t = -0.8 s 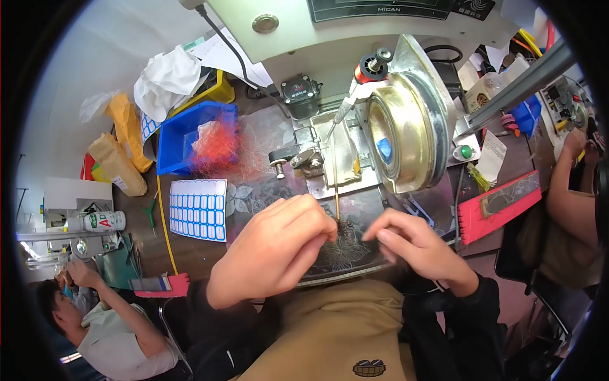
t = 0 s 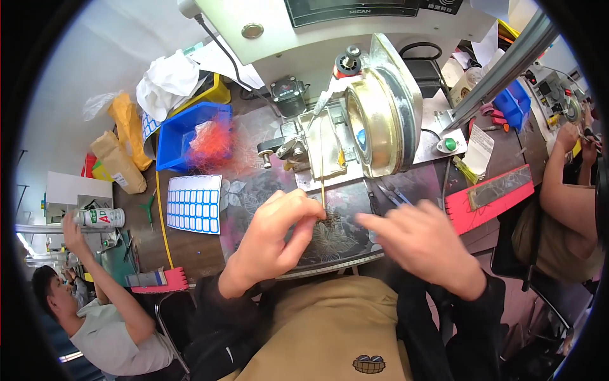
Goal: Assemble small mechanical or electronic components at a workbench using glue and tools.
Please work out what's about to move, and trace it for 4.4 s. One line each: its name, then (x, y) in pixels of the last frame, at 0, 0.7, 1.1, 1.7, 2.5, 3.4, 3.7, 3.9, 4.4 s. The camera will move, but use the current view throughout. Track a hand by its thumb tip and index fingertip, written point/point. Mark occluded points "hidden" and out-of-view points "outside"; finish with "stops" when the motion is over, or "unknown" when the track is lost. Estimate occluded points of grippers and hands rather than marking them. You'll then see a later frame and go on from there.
thin yellowish tape strip: (323, 188) (319, 172) (328, 188) (346, 193) (351, 199) (338, 184) (325, 173) (326, 177) (328, 187)
left hand: (311, 221)/(320, 216) (311, 231)/(317, 222) (311, 232)/(317, 223) (310, 232)/(317, 222) (303, 226)/(313, 222) (307, 232)/(316, 222) stops
right hand: (390, 235)/(370, 216) (326, 199)/(321, 184) (348, 233)/(350, 223) (376, 272)/(378, 267) (384, 286)/(393, 275) (354, 244)/(366, 242) (328, 220)/(336, 205) (330, 224)/(333, 205) (401, 213)/(404, 211)

